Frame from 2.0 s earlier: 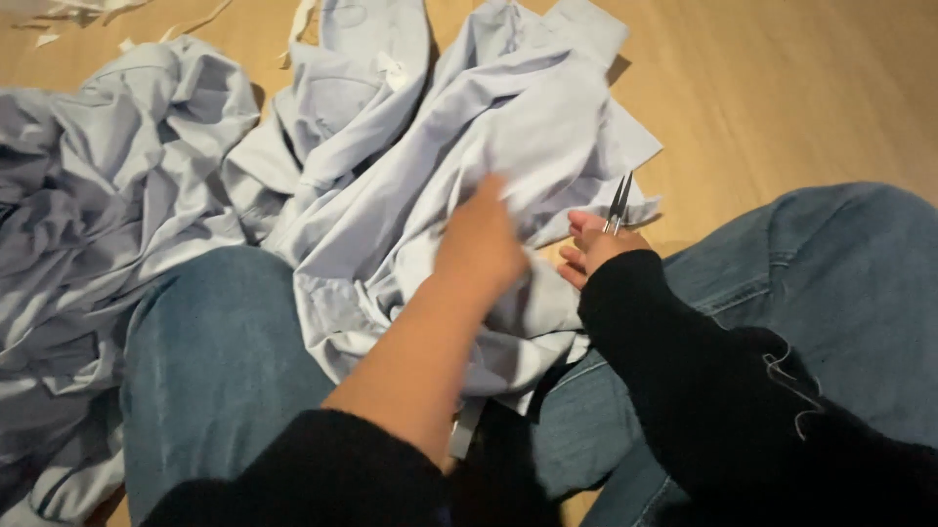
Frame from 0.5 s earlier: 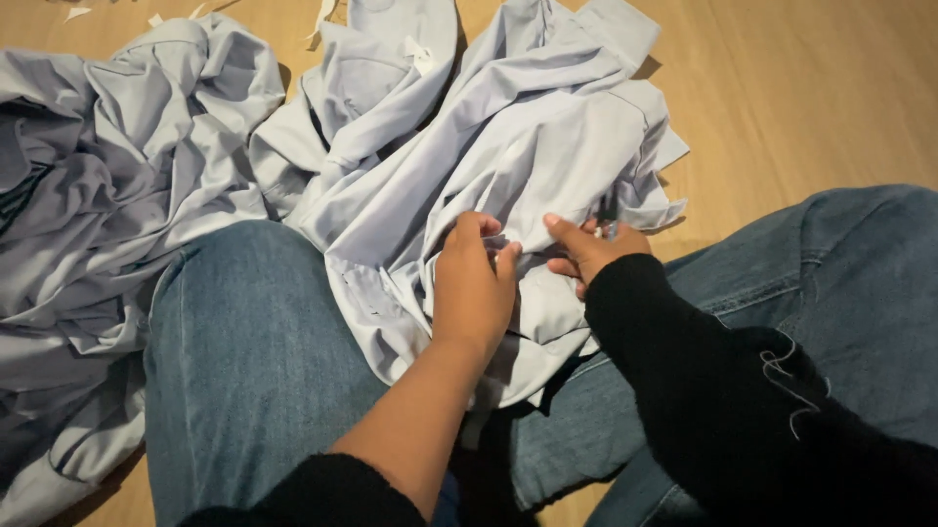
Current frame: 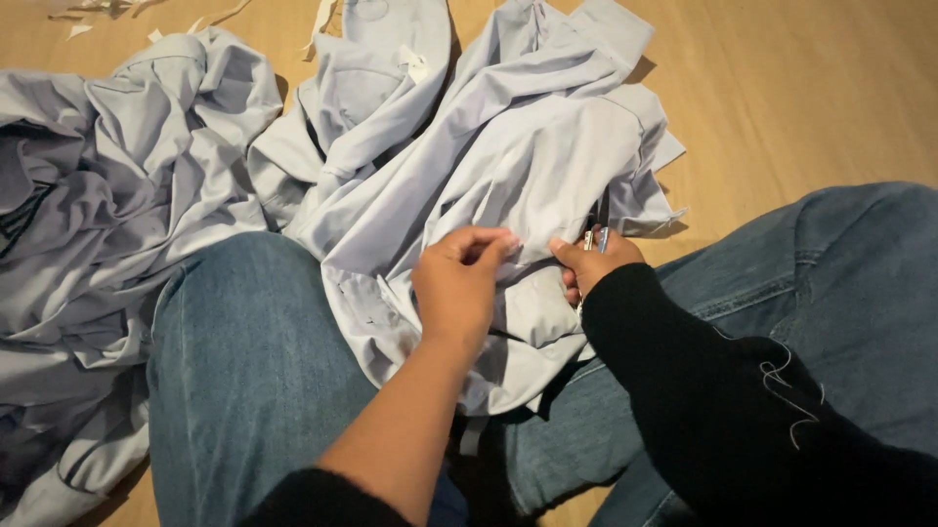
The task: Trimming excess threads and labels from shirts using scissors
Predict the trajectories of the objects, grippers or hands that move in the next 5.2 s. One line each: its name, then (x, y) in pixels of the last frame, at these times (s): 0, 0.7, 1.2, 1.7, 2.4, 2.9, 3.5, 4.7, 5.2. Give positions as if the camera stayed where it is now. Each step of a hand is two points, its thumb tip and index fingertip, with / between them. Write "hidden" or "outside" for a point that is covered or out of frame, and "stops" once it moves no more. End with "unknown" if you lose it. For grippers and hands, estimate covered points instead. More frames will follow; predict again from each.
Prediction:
thread snips with black blades: (598, 231) (656, 217) (615, 156) (637, 191) (650, 192) (666, 185) (590, 217) (602, 218) (641, 216)
pale lavender shirt: (498, 205) (507, 207) (491, 209) (481, 209) (492, 208) (499, 209) (500, 214) (508, 240) (502, 228)
left hand: (518, 242)/(512, 238) (477, 239)/(474, 231) (429, 287)/(431, 278) (568, 198)/(558, 165) (534, 186)/(548, 187) (524, 244)/(548, 230) (479, 217)/(477, 189) (513, 185)/(491, 185) (513, 278)/(536, 268)
right hand: (554, 247)/(571, 254) (614, 208)/(632, 219) (585, 194)/(598, 180) (585, 203)/(608, 195) (599, 201)/(620, 192) (633, 205)/(630, 192) (555, 235)/(575, 235) (560, 239)/(579, 224) (590, 199)/(607, 228)

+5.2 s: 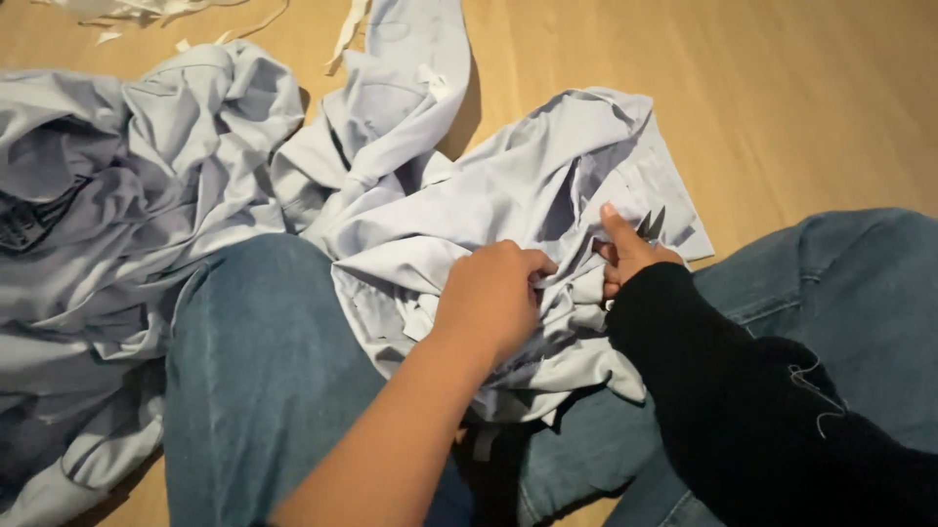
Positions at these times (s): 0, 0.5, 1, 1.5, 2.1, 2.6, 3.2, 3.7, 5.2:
thread snips with black blades: (646, 234) (649, 249) (661, 232) (659, 236) (682, 227) (604, 269) (594, 249) (581, 237) (608, 263)
left hand: (525, 288)/(547, 280) (588, 249)/(565, 232) (617, 211)/(593, 244) (579, 226)/(580, 238) (536, 220)/(547, 233) (533, 219)/(535, 232) (533, 221)/(536, 236) (541, 219)/(540, 235) (540, 226)/(533, 237)
right hand: (598, 217)/(612, 245) (642, 209)/(621, 240) (621, 236)/(623, 263) (616, 241)/(615, 261) (687, 217)/(639, 258) (590, 217)/(561, 269) (579, 218)/(569, 259) (569, 231)/(552, 231) (621, 226)/(583, 269)

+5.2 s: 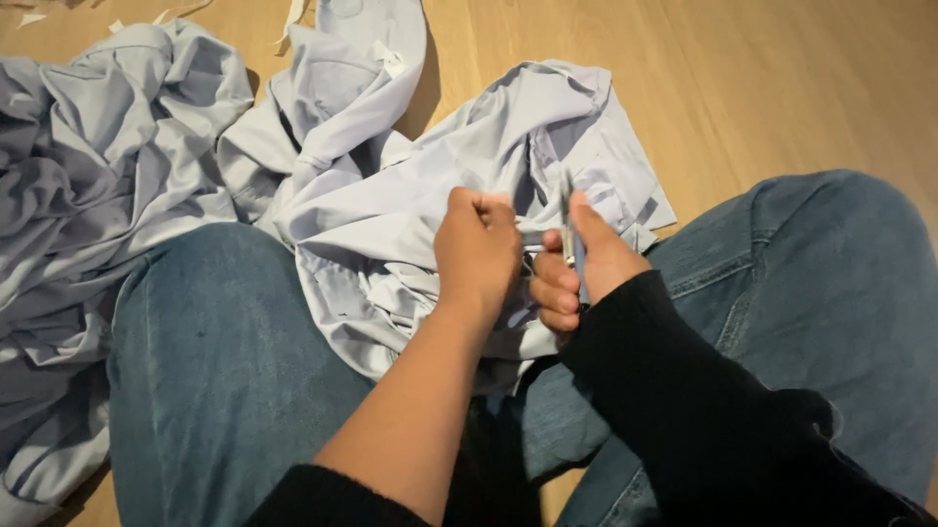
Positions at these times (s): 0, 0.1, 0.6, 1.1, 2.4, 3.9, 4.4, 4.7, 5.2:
thread snips with black blades: (570, 234) (591, 235) (593, 219) (595, 231) (605, 227) (557, 264) (543, 266) (557, 266) (563, 270)
left hand: (501, 199)/(495, 212) (550, 207)/(510, 188) (541, 222)/(545, 233) (491, 201)/(505, 215) (537, 230)/(533, 224) (508, 222)/(507, 228) (513, 226)/(509, 232) (471, 212)/(491, 224) (525, 219)/(512, 207)
right hand: (582, 196)/(545, 241) (609, 190)/(562, 233) (588, 176)/(575, 223) (601, 186)/(561, 248) (542, 223)/(581, 243) (546, 223)/(519, 268) (527, 228)/(510, 261) (547, 230)/(531, 260) (558, 228)/(532, 266)

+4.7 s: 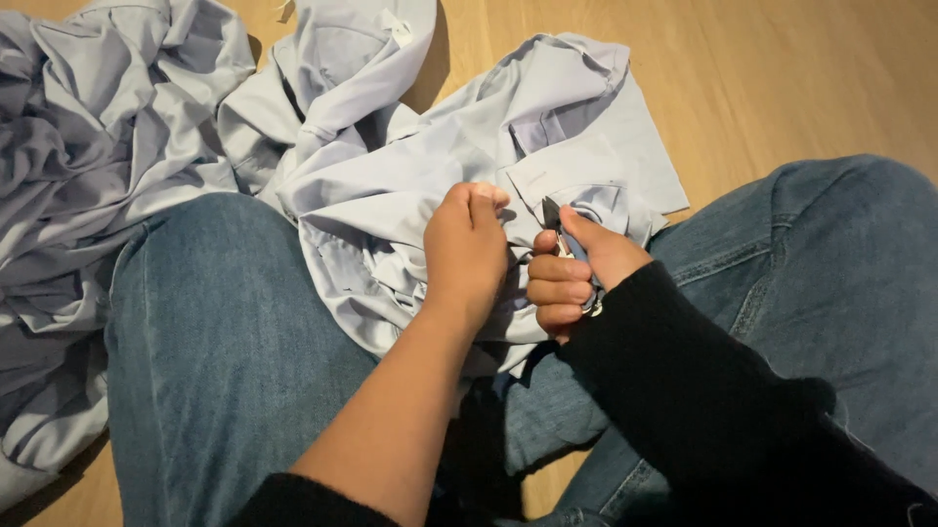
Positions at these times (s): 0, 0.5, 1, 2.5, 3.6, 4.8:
thread snips with black blades: (569, 247) (575, 251) (581, 248) (619, 227) (616, 230) (545, 250)
left hand: (482, 189)/(501, 203) (538, 197)/(524, 186) (524, 200)/(515, 187) (545, 212)/(541, 190) (524, 208)/(524, 218) (507, 201)/(514, 215)
right hand: (560, 210)/(542, 240) (571, 208)/(544, 246) (581, 201)/(550, 241) (559, 218)/(590, 233) (561, 233)/(589, 236) (550, 209)/(522, 262)

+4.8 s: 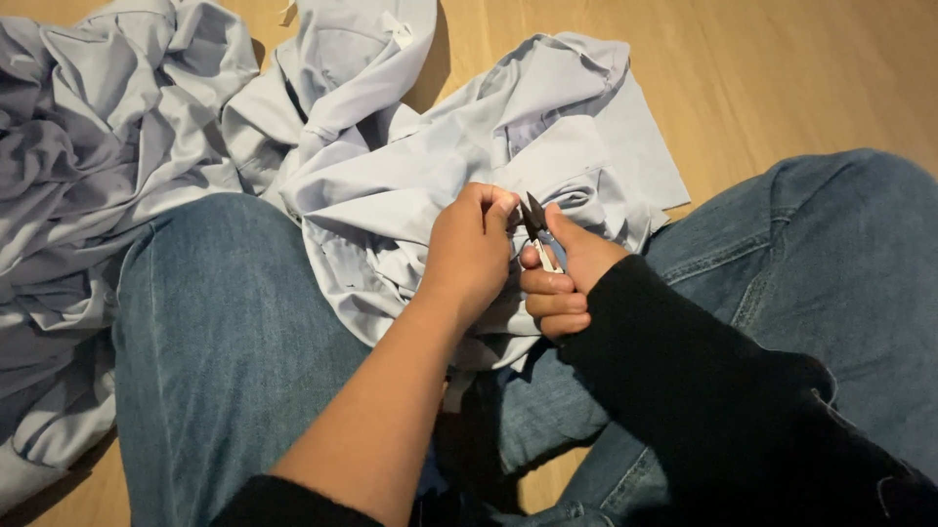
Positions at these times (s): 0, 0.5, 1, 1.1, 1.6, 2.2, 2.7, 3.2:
thread snips with black blades: (544, 246) (535, 240) (536, 241) (536, 238) (542, 238) (630, 225) (625, 176) (622, 197)
left hand: (506, 197)/(512, 212) (498, 196)/(506, 207) (496, 196)/(502, 205) (495, 197)/(501, 207) (486, 196)/(499, 206) (597, 177)/(581, 193) (480, 215)/(462, 211) (543, 152)/(495, 97)
right hand: (549, 206)/(521, 258) (541, 202)/(515, 254) (542, 203)/(518, 255) (542, 199)/(519, 248) (544, 201)/(524, 246) (658, 193)/(595, 225) (600, 141)/(590, 198) (560, 199)/(593, 213)

